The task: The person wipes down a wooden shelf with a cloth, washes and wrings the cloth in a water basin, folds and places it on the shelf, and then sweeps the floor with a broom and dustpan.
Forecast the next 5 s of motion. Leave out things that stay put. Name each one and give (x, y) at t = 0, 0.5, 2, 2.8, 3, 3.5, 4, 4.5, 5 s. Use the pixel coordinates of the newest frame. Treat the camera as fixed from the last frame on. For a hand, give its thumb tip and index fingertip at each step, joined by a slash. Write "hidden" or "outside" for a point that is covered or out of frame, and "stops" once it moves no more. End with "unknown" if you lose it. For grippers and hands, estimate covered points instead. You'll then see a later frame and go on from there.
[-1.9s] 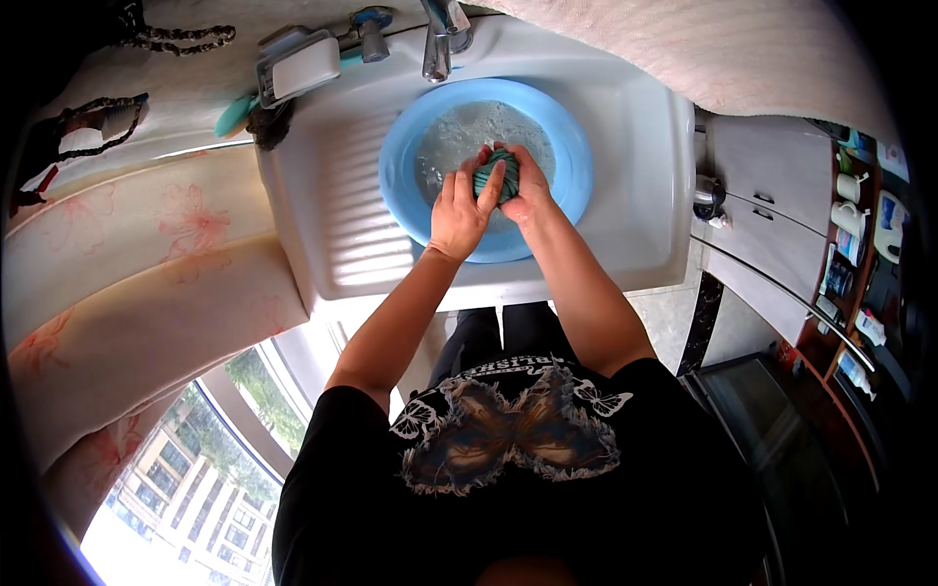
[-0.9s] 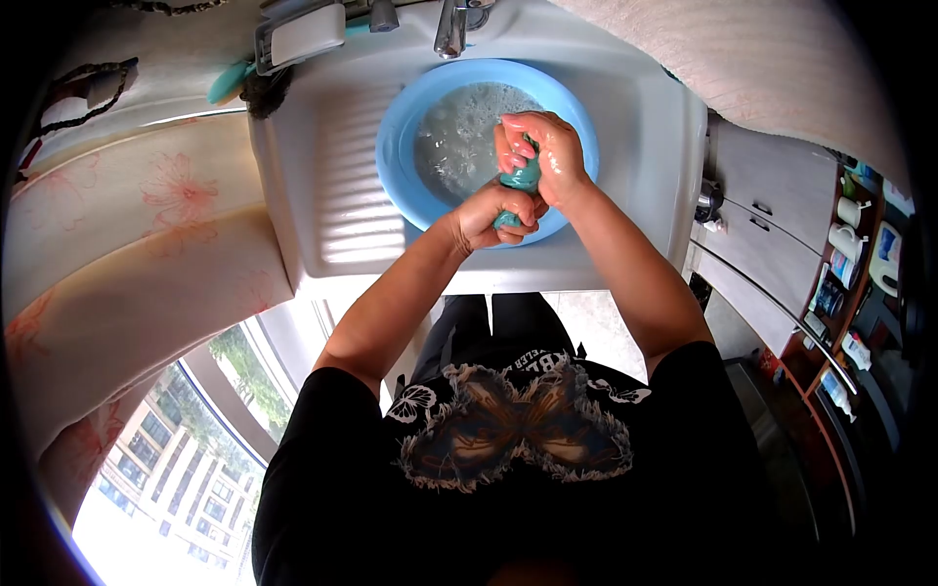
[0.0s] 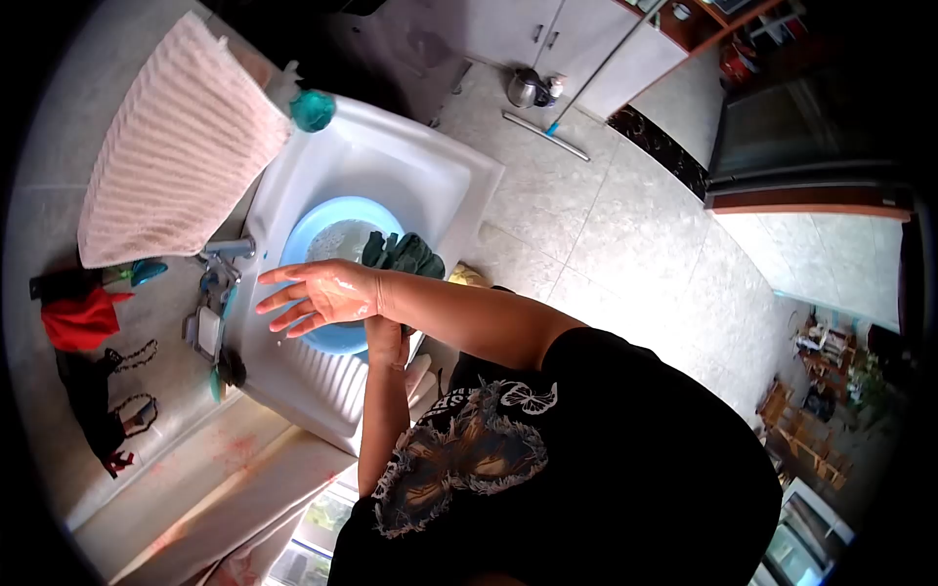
teal cloth: (403, 258) (725, 268) (818, 376) (839, 394) (837, 394) (853, 385) (832, 389) (833, 400) (832, 392)
left hand: (389, 300)/(376, 288) (712, 329)/(737, 287) (824, 362)/(819, 366) (840, 399)/(834, 399) (844, 398)/(837, 401) (861, 388)/(854, 397) (838, 389)/(835, 388) (838, 398)/(834, 400) (839, 395)/(834, 396)
right hand: (293, 280)/(267, 292) (733, 268)/(713, 246) (853, 367)/(855, 355) (825, 392)/(823, 400) (834, 384)/(830, 390) (849, 387)/(846, 385) (828, 403)/(826, 402) (831, 412)/(827, 412) (827, 401)/(824, 401)

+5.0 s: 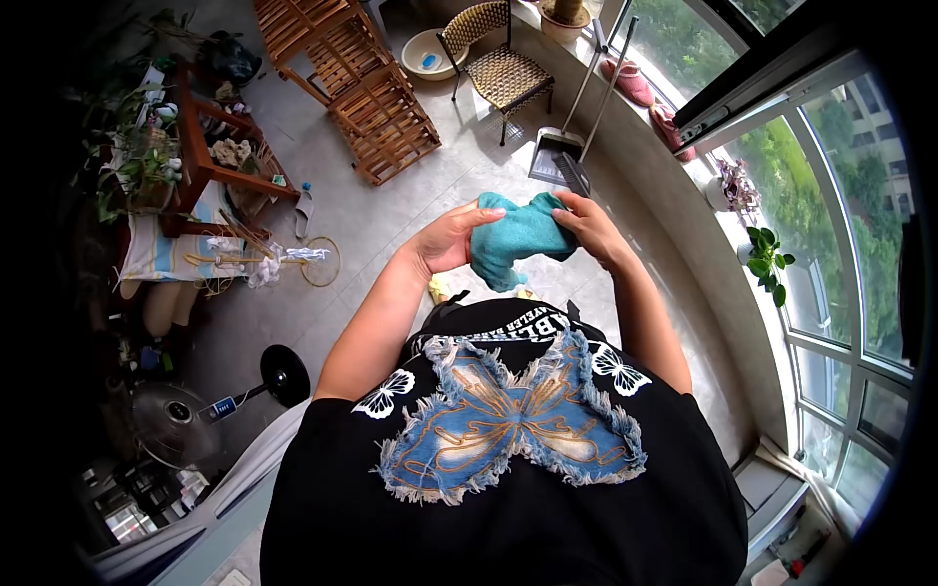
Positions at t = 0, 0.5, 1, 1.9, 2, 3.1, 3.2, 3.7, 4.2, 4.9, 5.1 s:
teal cloth: (519, 234) (396, 174) (338, 120) (276, 68) (280, 78) (291, 76) (288, 77) (255, 50) (300, 46) (277, 80) (280, 76)
left hand: (499, 209)/(513, 208) (332, 187)/(328, 181) (279, 115)/(275, 107) (243, 58)/(248, 51) (251, 60)/(258, 52) (267, 56)/(275, 50) (263, 55)/(269, 49) (244, 22)/(252, 21) (293, 79)/(305, 51) (274, 62)/(280, 54) (263, 68)/(268, 61)
right hand: (551, 210)/(543, 199) (463, 145)/(474, 132) (436, 82)/(441, 79) (354, 33)/(375, 28) (338, 58)/(369, 51) (338, 97)/(343, 85) (338, 104)/(343, 94) (295, 44)/(298, 50) (295, 50)/(312, 44) (295, 86)/(300, 72) (297, 93)/(300, 81)

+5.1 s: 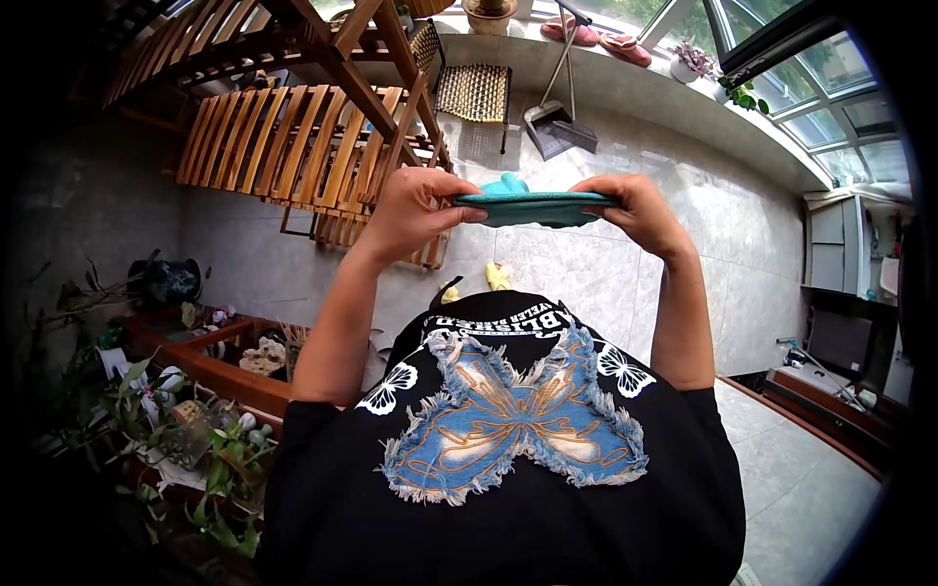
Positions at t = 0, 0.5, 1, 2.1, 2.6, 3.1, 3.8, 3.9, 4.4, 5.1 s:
teal cloth: (531, 205) (515, 155) (505, 108) (478, 213) (458, 205) (437, 249) (376, 252) (335, 225) (325, 151) (325, 151)
left hand: (470, 211)/(478, 195) (391, 103)/(482, 124) (443, 206)/(455, 181) (378, 205)/(439, 174) (476, 245)/(475, 183) (402, 241)/(392, 226) (357, 219)/(357, 216) (316, 197)/(316, 192) (297, 183)/(255, 175) (344, 198)/(352, 177)
right hand: (589, 212)/(572, 195) (637, 106)/(550, 108) (537, 191)/(534, 138) (508, 141)/(503, 115) (484, 153)/(427, 176) (453, 164)/(403, 204) (483, 214)/(460, 199) (497, 205)/(481, 196) (582, 234)/(574, 227) (537, 234)/(530, 228)

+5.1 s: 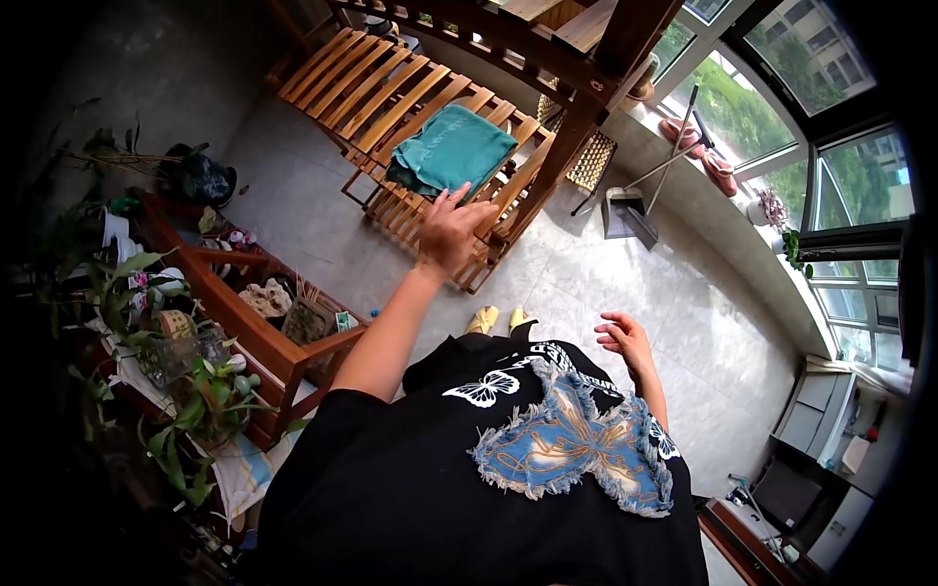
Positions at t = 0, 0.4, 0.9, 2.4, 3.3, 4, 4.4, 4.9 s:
tall slatted wooden shelf rack: (415, 117) (415, 117) (411, 124) (486, 139) (555, 151) (545, 133) stops
left hand: (471, 217)/(490, 203) (413, 245)/(417, 223) (388, 282)/(393, 273) (372, 220)/(358, 212) (429, 135)/(414, 132) (417, 143)/(410, 144) (479, 222)/(481, 219) (517, 268)/(521, 262)
right hand: (609, 324)/(603, 315) (554, 243)/(552, 229) (527, 201)/(520, 204) (667, 190)/(667, 198) (699, 243)/(697, 248) (652, 375)/(649, 373) (540, 472)/(538, 471) (497, 472)/(497, 467)

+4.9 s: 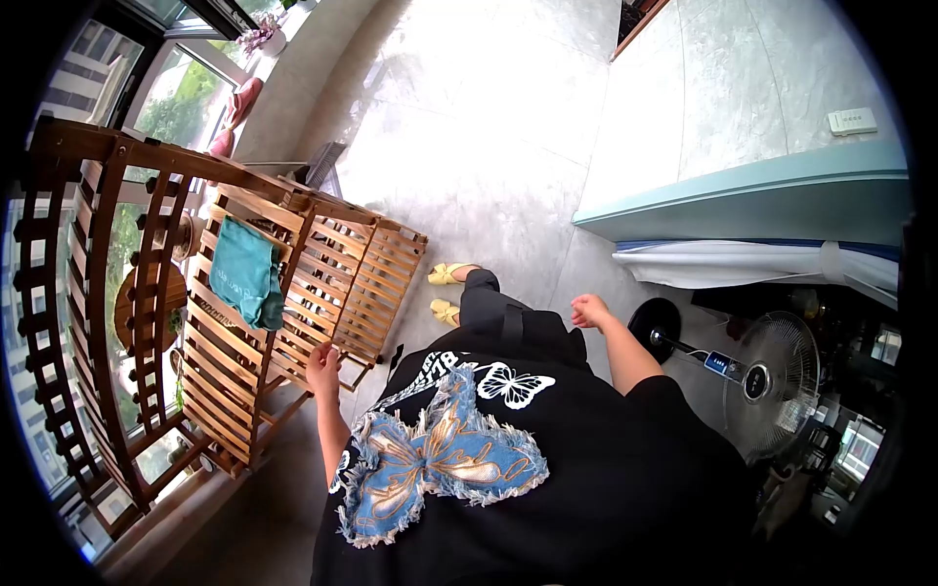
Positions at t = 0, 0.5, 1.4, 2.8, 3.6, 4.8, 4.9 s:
left hand: (333, 350)/(331, 343) (349, 354)/(344, 345) (359, 402)/(351, 395) (451, 462)/(449, 461) (426, 489)/(426, 487) (418, 461)/(419, 459) (418, 459)/(419, 458)

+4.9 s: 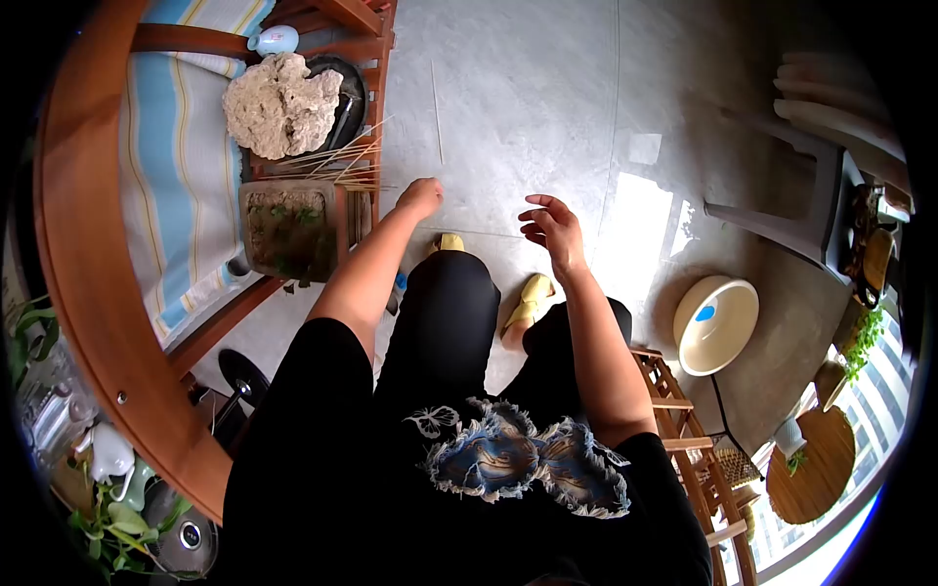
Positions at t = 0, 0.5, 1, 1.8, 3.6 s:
single thin bamboo skewer: (437, 111) (436, 106) (356, 129) hidden hidden
bunch of bamboo skewers: (334, 164) (334, 164) (334, 164) (325, 161) (314, 169)
left hand: (439, 197)/(438, 191) (442, 150)/(435, 147) (421, 157)/(415, 153) (362, 165)/(361, 168) (358, 168)/(357, 170)
right hand: (537, 213)/(530, 200) (583, 165)/(575, 157) (552, 145)/(543, 141) (548, 143)/(537, 139) unknown

